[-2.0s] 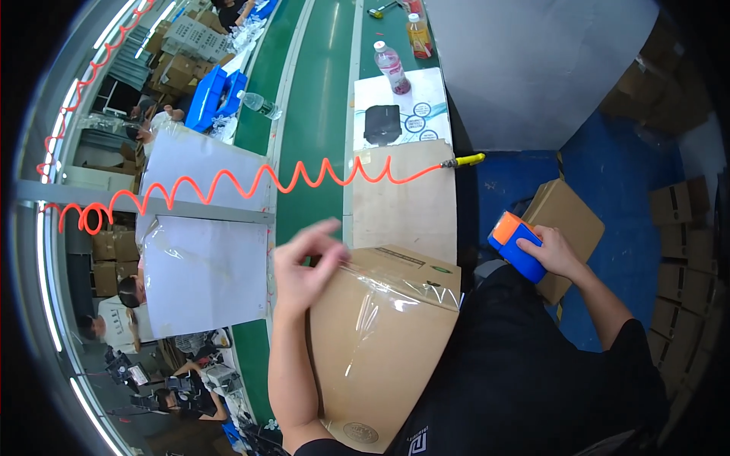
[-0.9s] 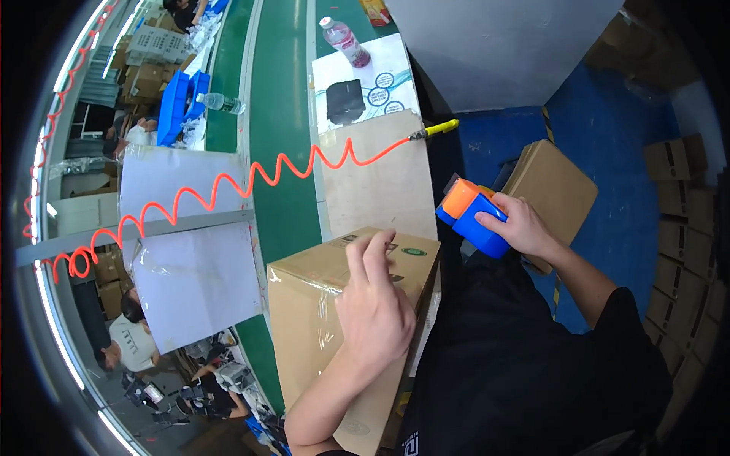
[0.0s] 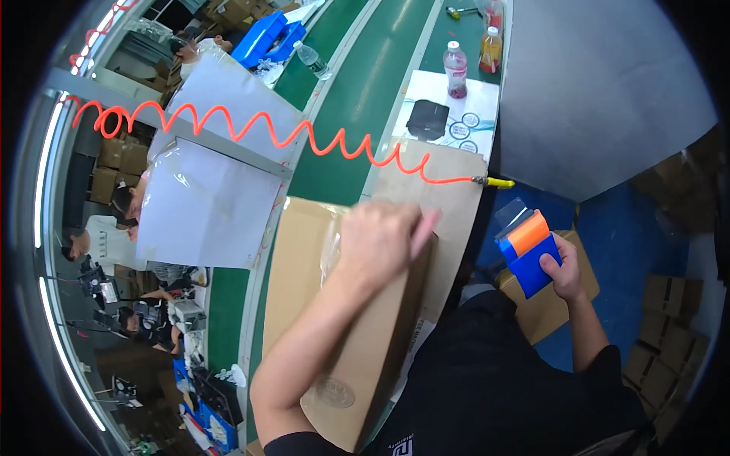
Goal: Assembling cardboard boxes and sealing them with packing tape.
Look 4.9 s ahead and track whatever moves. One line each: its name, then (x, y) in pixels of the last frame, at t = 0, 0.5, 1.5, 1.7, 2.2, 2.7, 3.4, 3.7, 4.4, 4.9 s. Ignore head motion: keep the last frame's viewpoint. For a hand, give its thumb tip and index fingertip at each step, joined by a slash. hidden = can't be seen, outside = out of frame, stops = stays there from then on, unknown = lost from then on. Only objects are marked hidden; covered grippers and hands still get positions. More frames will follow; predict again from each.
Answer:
blue and orange tape dispenser: (528, 251) (485, 307) outside outside outside outside (490, 374) (557, 298) (502, 393) (502, 393)
large cardboard box with taped bottom: (342, 313) (342, 313) (342, 313) (342, 313) (342, 313) (342, 313) (342, 313) (342, 313) (342, 313) (338, 340)
left hand: (430, 217)/(410, 224) (447, 305)/(442, 300) (237, 417)/(245, 426) (236, 415)/(245, 424) (268, 403)/(274, 413) (287, 405)/(293, 411) (290, 407)/(305, 406) (274, 419)/(270, 403) (340, 455)/(329, 437) (309, 440)/(277, 417)
right hand: (541, 257)/(529, 241) (512, 325)/(503, 283) outside outside outside outside (479, 374)/(501, 358) (548, 296)/(565, 290) outside outside

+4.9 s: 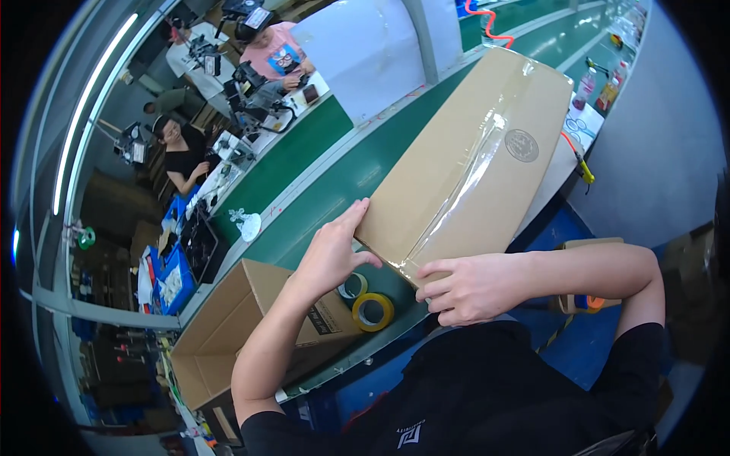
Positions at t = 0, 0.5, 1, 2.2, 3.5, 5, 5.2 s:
large cardboard box with taped bottom: (468, 171) (461, 173) (464, 175) (431, 169) (448, 227) stops
left hand: (376, 258)/(367, 200) (371, 247)/(344, 225) (390, 261)/(355, 238) (346, 334)/(348, 311) (398, 326)/(387, 313) (478, 453)/(479, 449) outside
right hand: (459, 320)/(454, 312) (440, 316)/(435, 307) (434, 325)/(419, 315) (597, 180)/(585, 174) (518, 243)/(512, 240) (387, 396)/(388, 389) (415, 388)/(422, 381)

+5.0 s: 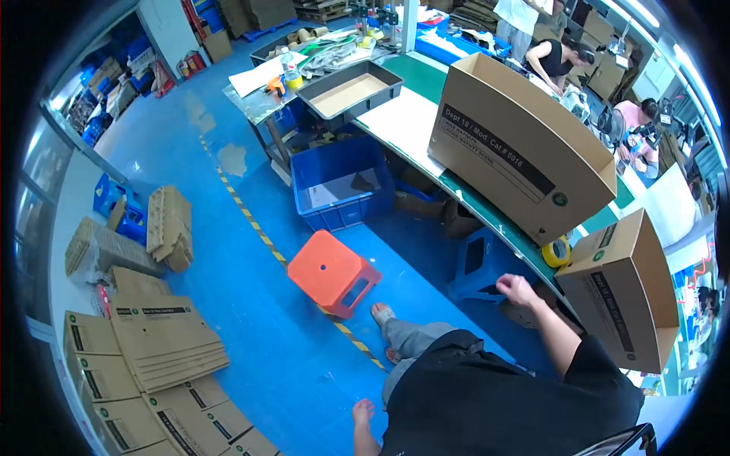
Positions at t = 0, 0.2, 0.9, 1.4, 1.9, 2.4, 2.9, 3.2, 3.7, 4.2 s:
left hand: (366, 400)/(368, 398) (352, 390)/(354, 388) (359, 395)/(364, 393) (358, 424)/(363, 420) outside unknown
right hand: (497, 285)/(497, 283) (479, 309)/(485, 313) (417, 255)/(418, 256) (343, 269)/(328, 276) outside unknown

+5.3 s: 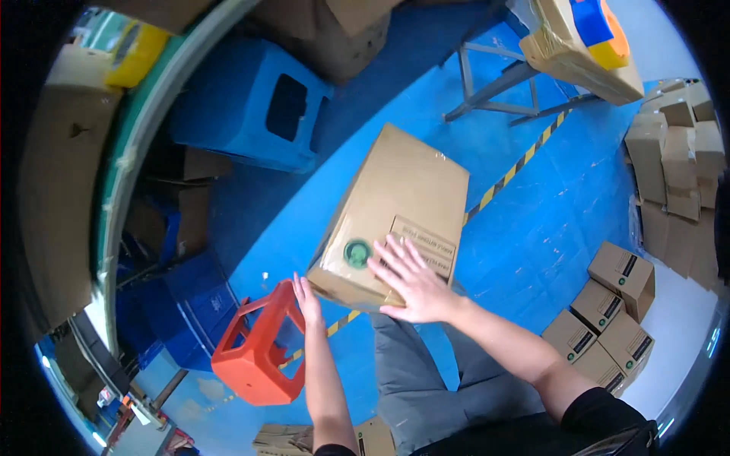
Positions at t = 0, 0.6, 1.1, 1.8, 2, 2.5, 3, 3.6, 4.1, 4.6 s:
small sealed cardboard carton: (394, 222) (356, 259) (355, 250) (335, 244) stops
left hand: (316, 268)/(314, 263) (357, 331)/(345, 319) (394, 375)/(393, 363) (417, 446)/(421, 438) (407, 454)/(411, 450) outside outside outside outside unknown
right hand: (400, 303)/(389, 254) (387, 277)/(394, 230) (422, 274)/(408, 242) (368, 357)/(371, 349) (316, 389)/(319, 383) (292, 394)/(295, 388) (355, 431)/(358, 423) outside/(381, 450) outside outside

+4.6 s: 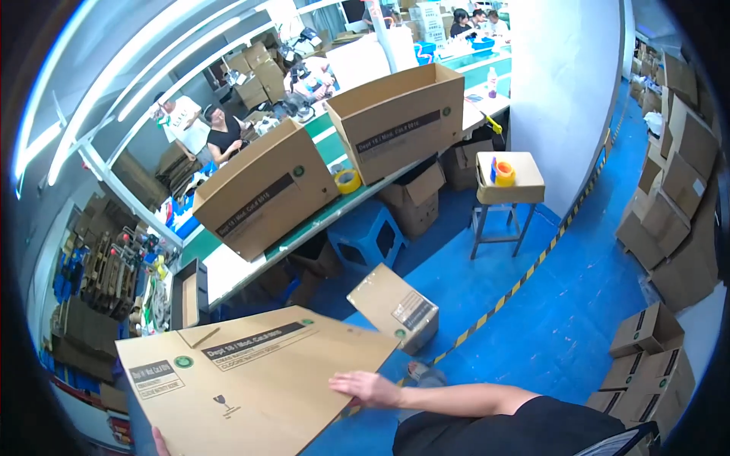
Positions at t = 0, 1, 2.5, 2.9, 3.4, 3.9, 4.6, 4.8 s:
large untaped folding cardboard box: (251, 382) (384, 283) (412, 285) (375, 296) (366, 271) (373, 293) (404, 284) (407, 285)
left hand: outside/(148, 428) (338, 255)/(340, 257) (345, 306)/(347, 295) (269, 304)/(274, 313) (280, 289)/(282, 286) (264, 300)/(267, 299) (293, 296)/(299, 298) (290, 307)/(296, 307)
right hand: (350, 399)/(333, 385) (377, 240)/(357, 239) (421, 242)/(414, 242) (431, 232)/(424, 232) (408, 202)/(408, 193) (425, 206)/(424, 198) (451, 193)/(435, 174) (455, 194)/(439, 175)

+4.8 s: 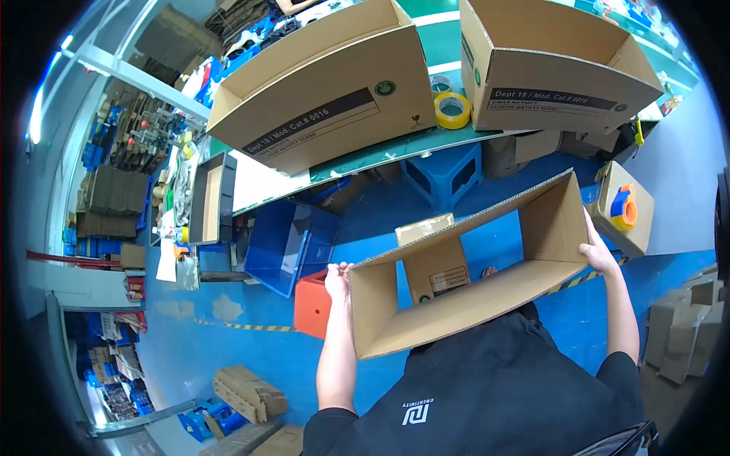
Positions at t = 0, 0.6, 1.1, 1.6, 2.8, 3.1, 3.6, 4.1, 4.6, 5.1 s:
large untaped folding cardboard box: (468, 268) (466, 265) (427, 275) (435, 273) (439, 275) (431, 278) (433, 273) (420, 254) (418, 263) (422, 279)
left hand: (329, 261)/(337, 265) (352, 322)/(351, 310) (331, 317)/(317, 296) (380, 308)/(348, 287) unknown
right hand: (583, 253)/(580, 204) (571, 227)/(571, 192) (538, 233)/(528, 190) (538, 228)/(524, 191) (557, 272)/(545, 233) (523, 299)/(514, 255) (509, 283)/(518, 260) (516, 284)/(508, 258) (485, 252)/(485, 224) (436, 259)/(433, 226)

